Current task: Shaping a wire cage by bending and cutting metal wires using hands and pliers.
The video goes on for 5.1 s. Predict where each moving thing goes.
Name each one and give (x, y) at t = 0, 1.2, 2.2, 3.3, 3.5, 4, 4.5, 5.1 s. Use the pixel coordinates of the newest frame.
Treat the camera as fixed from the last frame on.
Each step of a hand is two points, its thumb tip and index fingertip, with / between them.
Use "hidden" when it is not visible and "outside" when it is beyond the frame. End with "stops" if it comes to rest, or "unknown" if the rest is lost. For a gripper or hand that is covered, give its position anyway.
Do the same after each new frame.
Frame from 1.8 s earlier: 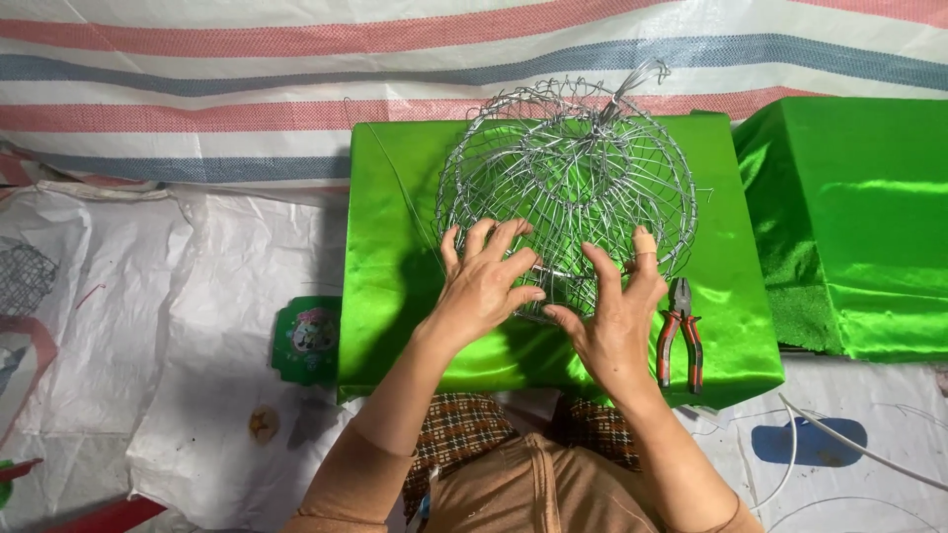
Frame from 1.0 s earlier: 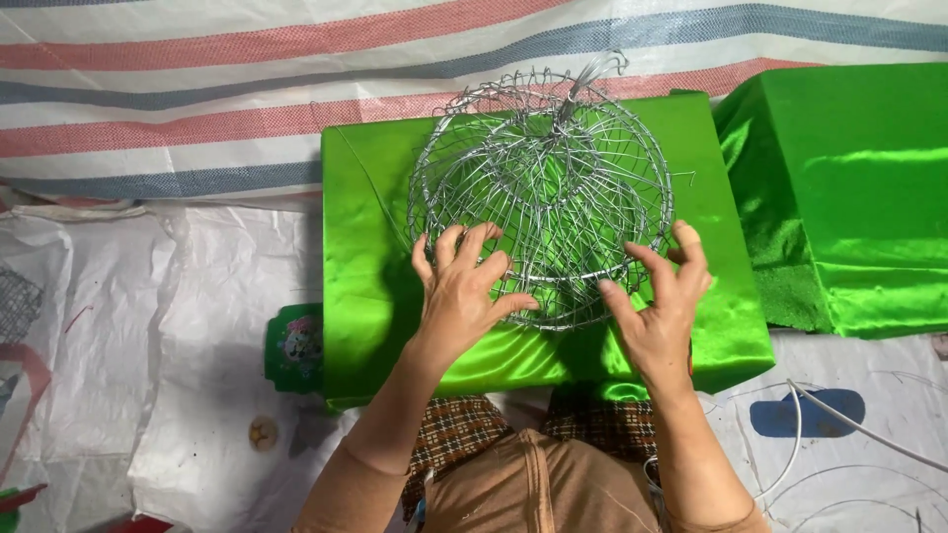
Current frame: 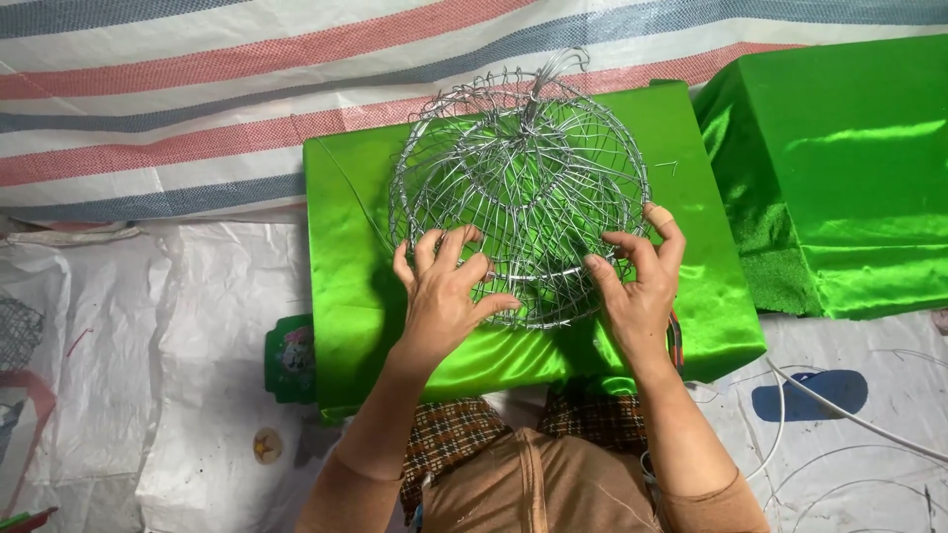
left hand: (523, 301)/(485, 282) (481, 294)/(419, 235) (448, 279)/(419, 242) (417, 249)/(398, 233) (423, 246)/(393, 214) (409, 225)/(404, 205) (405, 187)/(402, 152) (387, 228)/(388, 183)
right hand: (582, 253)/(604, 233) (618, 246)/(615, 243) (628, 243)/(623, 239) (626, 244)/(624, 245) (630, 247)/(628, 246) (631, 253)/(627, 251) (625, 249)/(621, 245) (645, 191)/(641, 203)

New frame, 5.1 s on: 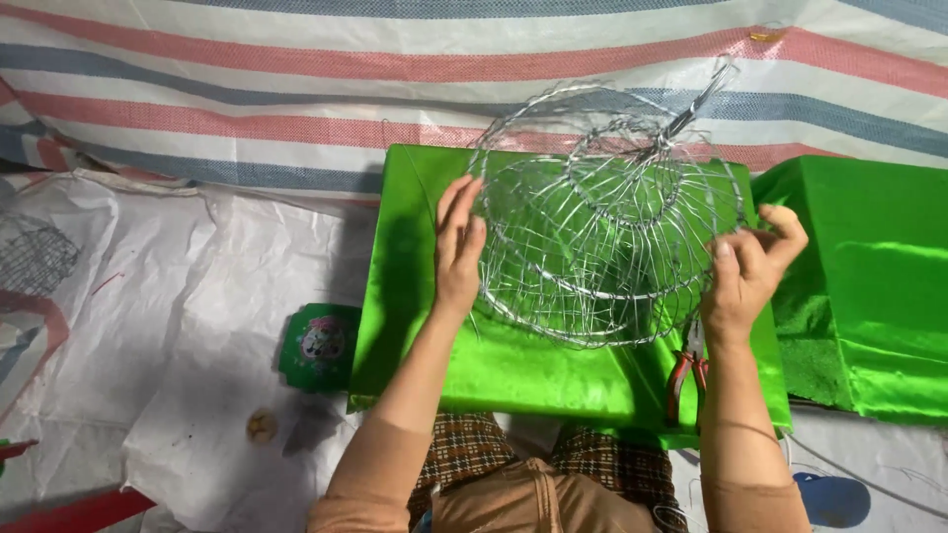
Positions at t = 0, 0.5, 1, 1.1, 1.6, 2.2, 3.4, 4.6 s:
silver wire cage with hook: (604, 215) (585, 232) stops
left hand: (479, 221)/(482, 183) (506, 255)/(479, 214) (602, 289)/(551, 200) (604, 281)/(553, 199) (596, 270)/(550, 198) (578, 271)/(541, 200) (578, 265)/(542, 201) (579, 263)/(544, 199)
right hand: (718, 240)/(708, 251) (704, 237)/(709, 224) (630, 280)/(648, 247) (631, 279)/(649, 247) (628, 278)/(646, 245) (629, 224)/(629, 207) (623, 200)/(643, 212) (628, 197)/(639, 225)

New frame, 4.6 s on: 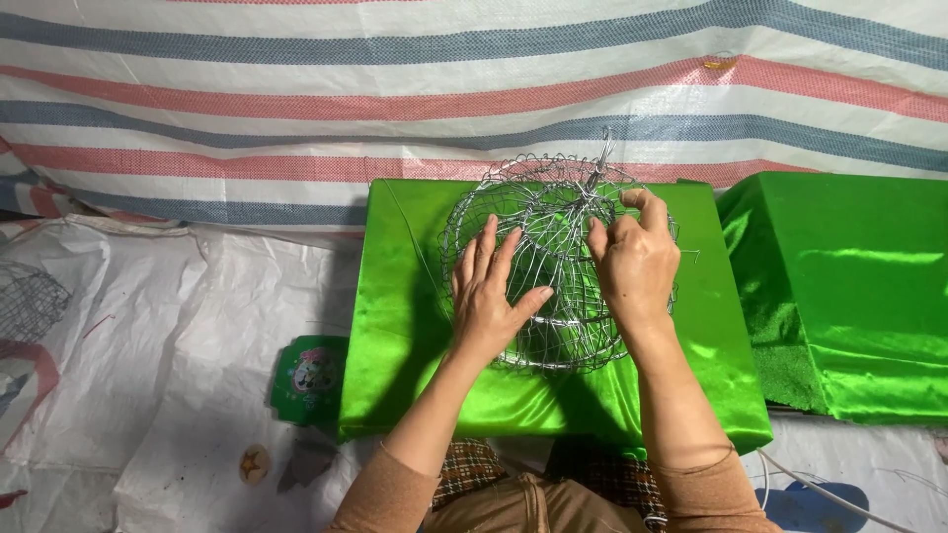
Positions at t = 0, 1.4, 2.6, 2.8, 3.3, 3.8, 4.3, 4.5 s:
left hand: (553, 287)/(517, 227) (553, 285)/(516, 226) (573, 281)/(536, 211) (540, 261)/(501, 190) (456, 240)/(466, 215) (514, 329)/(514, 293) (503, 292)/(513, 274) (514, 285)/(524, 272)
right hand: (597, 221)/(609, 247) (596, 222)/(612, 226) (584, 277)/(593, 242) (629, 276)/(654, 240) (706, 236)/(683, 222) (691, 196)/(670, 198) (614, 270)/(616, 239) (597, 280)/(604, 248)

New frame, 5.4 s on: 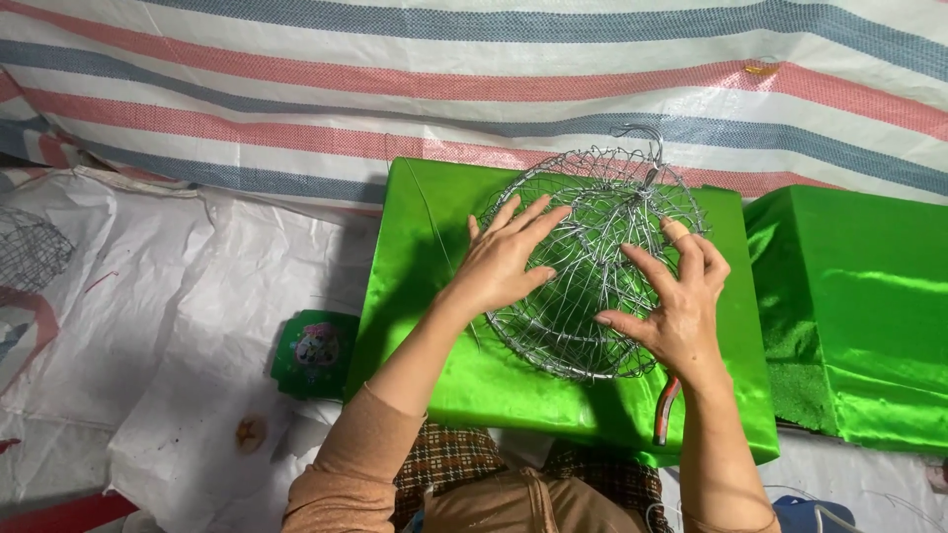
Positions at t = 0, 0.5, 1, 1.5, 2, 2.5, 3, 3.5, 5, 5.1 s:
silver wire cage with hook: (592, 262) (591, 263) (594, 262) (592, 264) (590, 263) (577, 261) (581, 257) (588, 259) (579, 248) (575, 248)
left hand: (548, 269)/(564, 207) (569, 260)/(569, 197) (562, 258)/(551, 247) (553, 238)/(575, 218) (539, 244)/(552, 211) (498, 300)/(493, 295) (512, 309)/(500, 298) (506, 253)/(503, 225) (543, 356)/(543, 315) (542, 356)/(542, 318)
right hand: (589, 319)/(621, 246) (588, 320)/(619, 248) (586, 319)/(617, 250) (587, 317)/(616, 251) (590, 313)/(618, 246) (592, 308)/(618, 245) (591, 302)/(618, 239) (664, 267)/(710, 229) (547, 360)/(586, 325) (544, 359)/(586, 324)

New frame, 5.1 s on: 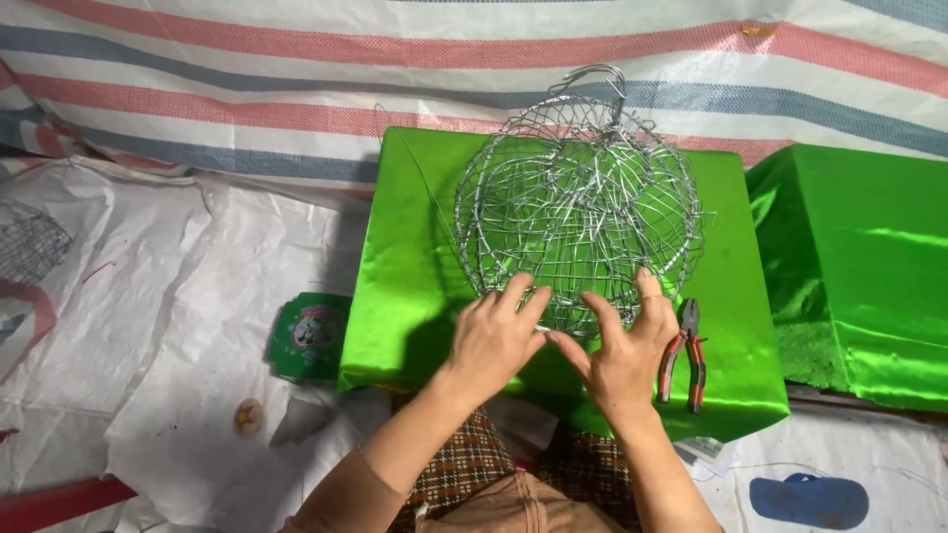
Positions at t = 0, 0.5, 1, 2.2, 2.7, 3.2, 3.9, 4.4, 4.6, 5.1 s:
red and black handled pliers: (684, 349) (684, 349) (684, 349) (684, 349) (684, 349) (690, 339) (740, 338) (613, 350) (606, 347) (603, 347)
left hand: (544, 330)/(543, 291) (551, 328)/(544, 291) (549, 322)/(549, 297) (565, 322)/(545, 301) (563, 325)/(549, 302) (576, 327)/(558, 297) (578, 326)/(550, 307) stops
right hand: (545, 331)/(587, 295) (542, 326)/(589, 297) (549, 319)/(589, 293) (549, 318)/(591, 289) (554, 313)/(586, 293) (661, 355)/(687, 358) (702, 373)/(718, 352) (622, 408)/(612, 361) (611, 398)/(606, 355) (609, 403)/(604, 367)

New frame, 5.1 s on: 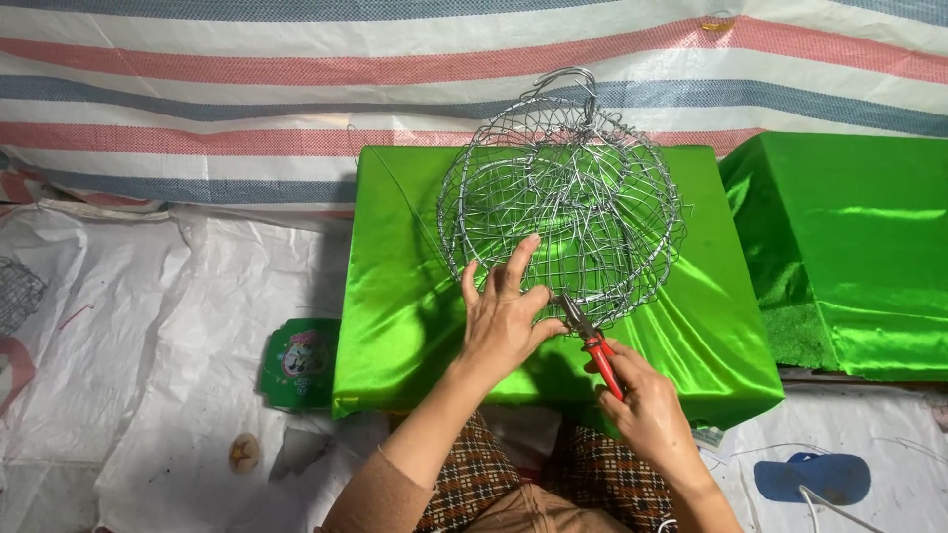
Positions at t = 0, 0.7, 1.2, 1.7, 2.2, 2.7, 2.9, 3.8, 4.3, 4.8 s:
red and black handled pliers: (592, 342) (602, 371) (582, 377) (567, 357) (574, 381) (552, 380) (554, 382) (554, 388) (559, 389) (556, 397)
left hand: (565, 326)/(543, 307) (567, 329)/(552, 294) (555, 261)/(579, 229) (548, 264)/(556, 242) (513, 293)/(484, 243) (522, 303)/(497, 240) (519, 297)/(495, 239) (495, 232)/(483, 189) (504, 287)/(453, 208) (499, 290)/(481, 213)
right hand: (605, 397)/(596, 362) (598, 427)/(586, 389) (570, 443)/(556, 398) (552, 422)/(541, 371) (561, 444)/(547, 396) (539, 453)/(526, 394) (540, 455)/(529, 396) (541, 460)/(528, 406) (549, 464)/(536, 407) (547, 474)/(534, 413)

